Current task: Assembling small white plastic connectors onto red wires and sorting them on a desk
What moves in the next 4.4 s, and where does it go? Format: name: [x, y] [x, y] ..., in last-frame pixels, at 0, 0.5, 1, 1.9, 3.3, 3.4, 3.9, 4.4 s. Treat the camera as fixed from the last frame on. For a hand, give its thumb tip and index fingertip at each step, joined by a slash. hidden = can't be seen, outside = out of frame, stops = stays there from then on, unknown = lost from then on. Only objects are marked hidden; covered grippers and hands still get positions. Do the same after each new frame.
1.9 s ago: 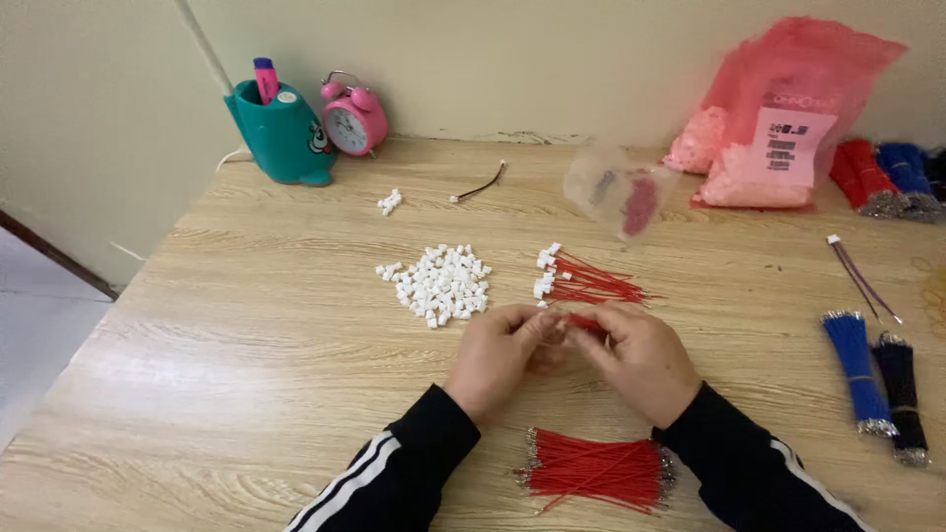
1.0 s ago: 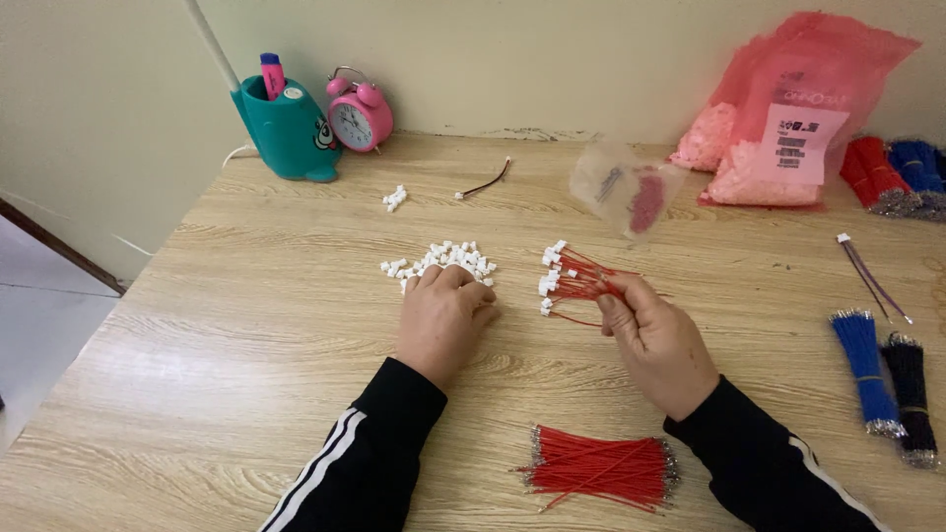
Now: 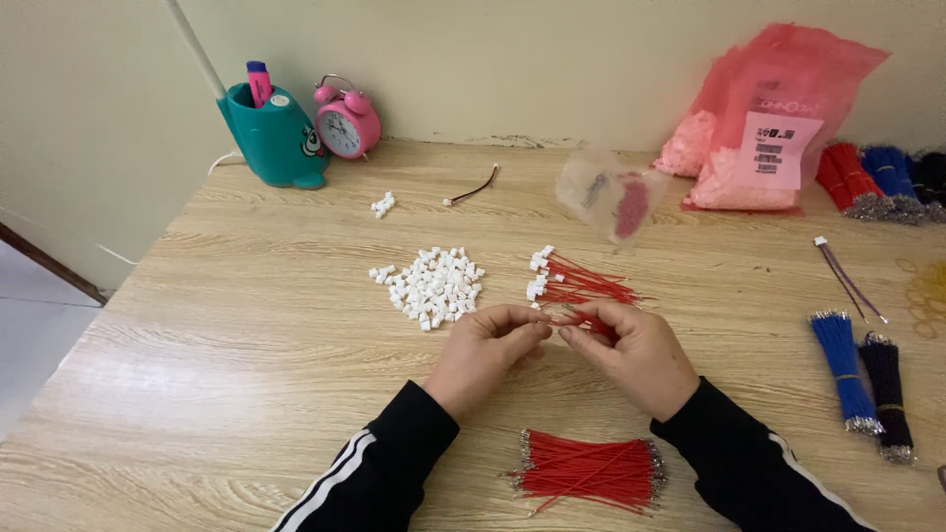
left hand: [543, 329]/[546, 320] [527, 319]/[536, 307] [537, 325]/[545, 311] [489, 294]/[496, 272] [532, 321]/[535, 310] [533, 321]/[538, 313] [532, 324]/[544, 316] [538, 327]/[547, 317]
right hand: [568, 335]/[563, 320] [567, 329]/[567, 321] [568, 329]/[566, 322] [582, 309]/[573, 303] [570, 325]/[561, 314] [569, 327]/[567, 314] [566, 334]/[564, 327] [563, 337]/[570, 334]

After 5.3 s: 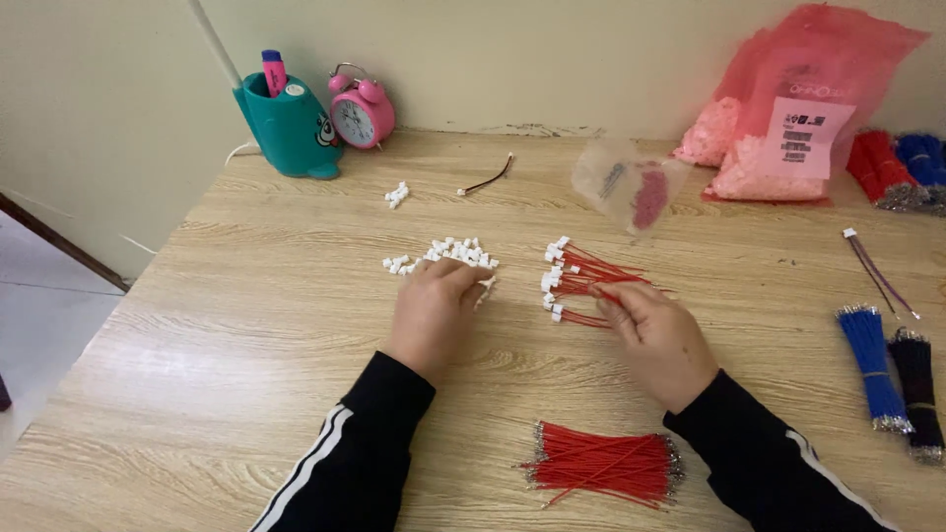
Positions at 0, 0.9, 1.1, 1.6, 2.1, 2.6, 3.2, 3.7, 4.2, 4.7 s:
small bunch of red wires: [603, 294] [605, 302] [603, 315] [599, 319] [606, 315] [603, 316] [600, 319] [589, 326] [609, 294] [605, 299]
left hand: [482, 285]/[489, 275] [509, 320]/[511, 309] [525, 313]/[527, 305] [561, 321]/[558, 316] [561, 322]/[561, 316] [543, 311]/[552, 309] [550, 316]/[563, 311] [559, 321]/[568, 313] [481, 318]/[486, 297] [515, 305]/[511, 308]
right hand: [606, 300]/[596, 291] [599, 306]/[592, 302] [581, 323]/[575, 318] [577, 318]/[571, 318] [581, 322]/[577, 318] [579, 318]/[573, 318] [580, 331]/[588, 330] [580, 333]/[573, 328] [613, 302]/[598, 292] [601, 309]/[595, 299]

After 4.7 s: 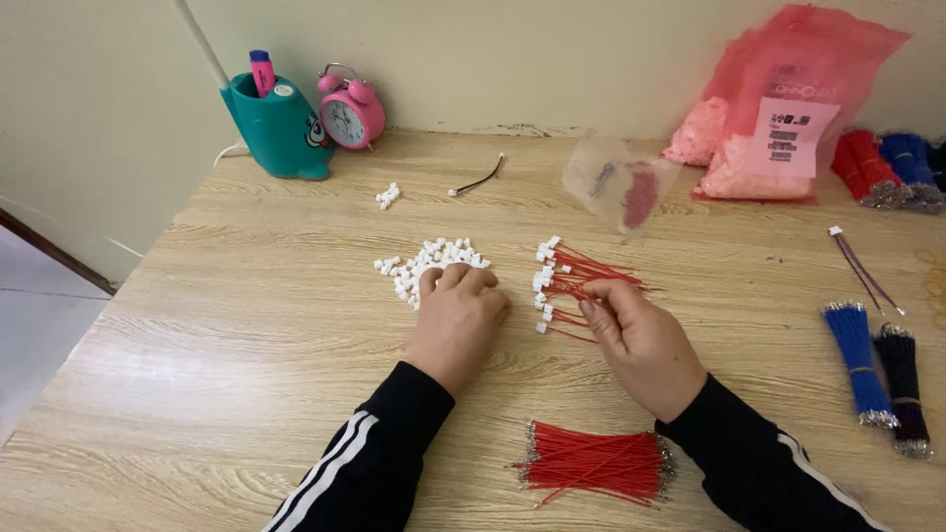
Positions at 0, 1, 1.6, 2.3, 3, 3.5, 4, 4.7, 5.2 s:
small bunch of red wires: [596, 299] [593, 316] [591, 318] [593, 314] [593, 316] [590, 315] [586, 320] [584, 327] [601, 300]
left hand: [507, 305]/[504, 308] [508, 320]/[512, 316] [551, 319]/[555, 306] [538, 310]/[545, 308] [529, 306]/[539, 297] [528, 306]/[539, 300] [534, 308]/[545, 303] [549, 319]/[555, 313] [474, 308]/[474, 288]
right hand: [592, 308]/[587, 298] [576, 318]/[564, 309] [569, 320]/[560, 317] [571, 322]/[567, 313] [568, 323]/[562, 314] [571, 322]/[567, 316] [575, 331]/[570, 332] [570, 334]/[562, 334] [602, 312]/[581, 294]

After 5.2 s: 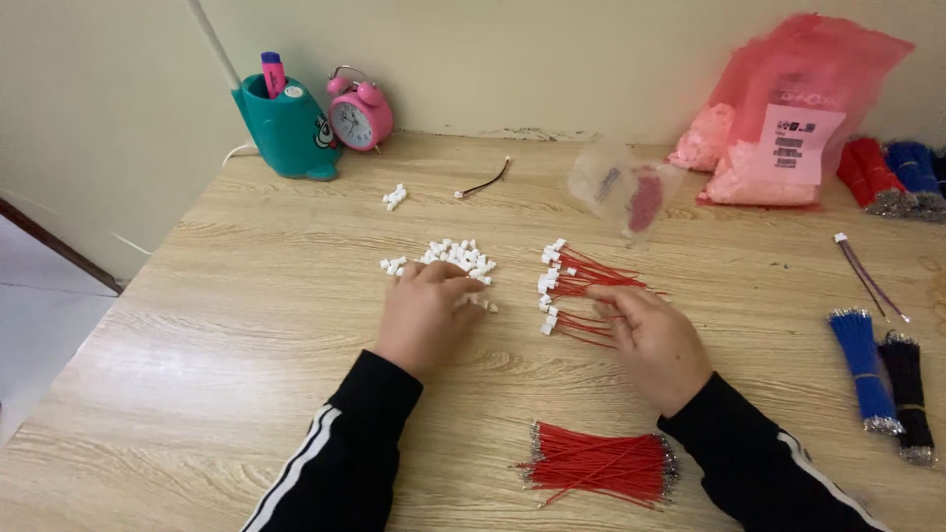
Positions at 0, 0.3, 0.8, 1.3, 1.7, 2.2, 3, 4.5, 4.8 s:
small bunch of red wires: [608, 303] [609, 297] [590, 320] [589, 322] [594, 318] [589, 322] [591, 329] [588, 334] [589, 319]
left hand: [481, 309]/[481, 289] [494, 314]/[494, 304] [556, 329]/[556, 317] [558, 327]/[560, 320] [540, 312]/[543, 311] [541, 319]/[554, 312] [546, 325]/[559, 317] [550, 328]/[561, 319] [486, 291]/[495, 276]
right hand: [608, 314]/[588, 296] [604, 302]/[604, 288] [574, 323]/[570, 322] [572, 327]/[567, 329] [575, 326]/[571, 325] [576, 333]/[575, 327] [577, 339]/[577, 334] [573, 338]/[569, 331] [590, 323]/[574, 310]

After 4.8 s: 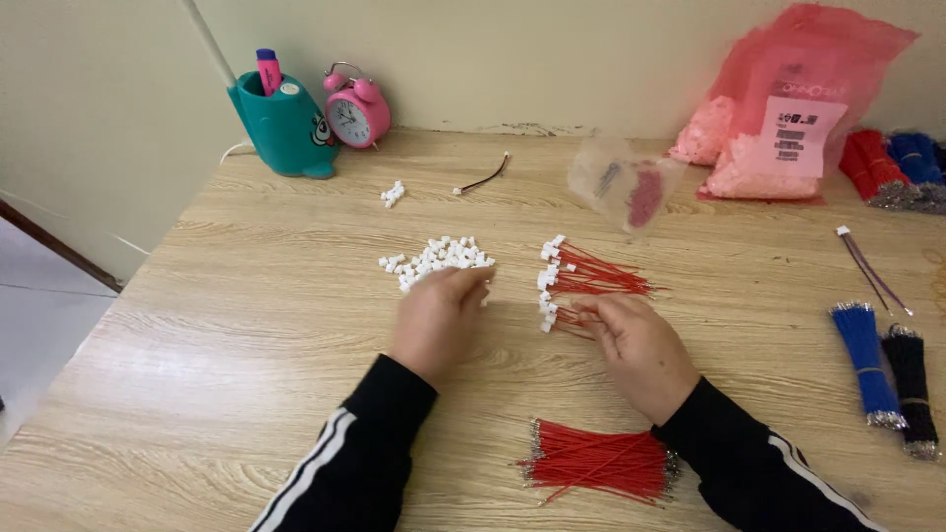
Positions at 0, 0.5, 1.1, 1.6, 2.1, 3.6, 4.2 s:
small bunch of red wires: [588, 315] [596, 299] [586, 319] [584, 317] [586, 318] [583, 322] [597, 296]
white plastic connector: hidden hidden hidden hidden [544, 315] hidden [531, 362]
single red wire: hidden hidden hidden hidden [569, 322] hidden [563, 359]
left hand: [484, 288]/[493, 273] [493, 308]/[493, 296] [556, 325]/[560, 312] [555, 325]/[559, 315] [539, 315]/[549, 305] [521, 309]/[530, 293] [480, 311]/[481, 299]
right hand: [589, 319]/[573, 306] [591, 310]/[594, 306] [572, 328]/[568, 326] [568, 319]/[564, 323] [575, 320]/[569, 325] [577, 324]/[561, 316] [596, 307]/[589, 293]

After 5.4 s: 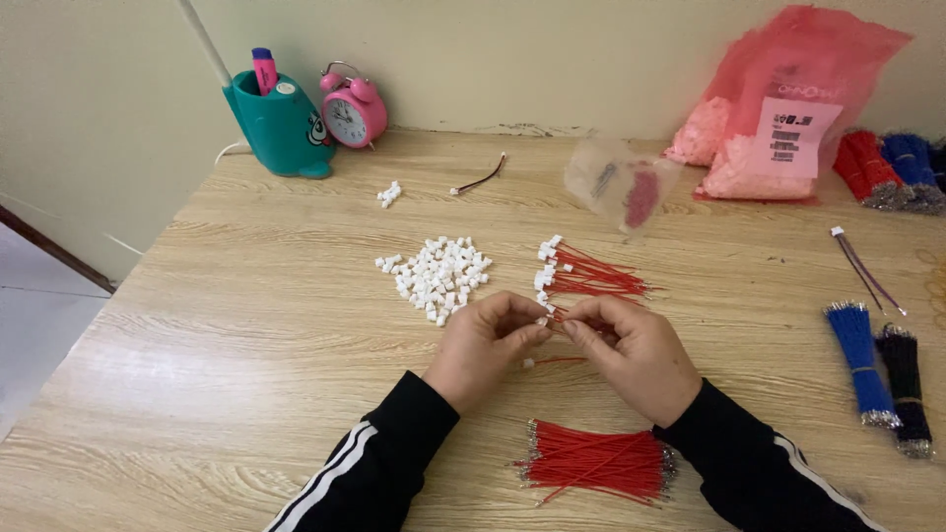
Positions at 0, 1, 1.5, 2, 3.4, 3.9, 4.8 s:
left hand: [548, 338]/[546, 314] [552, 344]/[556, 322] [555, 343]/[557, 317] [555, 343]/[560, 320] [528, 312]/[538, 302] [537, 316]/[538, 301] [536, 318]/[540, 306]
right hand: [566, 324]/[559, 319] [567, 343]/[565, 336] [567, 341]/[566, 335] [564, 333]/[557, 329] [580, 318]/[569, 314] [567, 325]/[562, 317] [568, 328]/[563, 325]

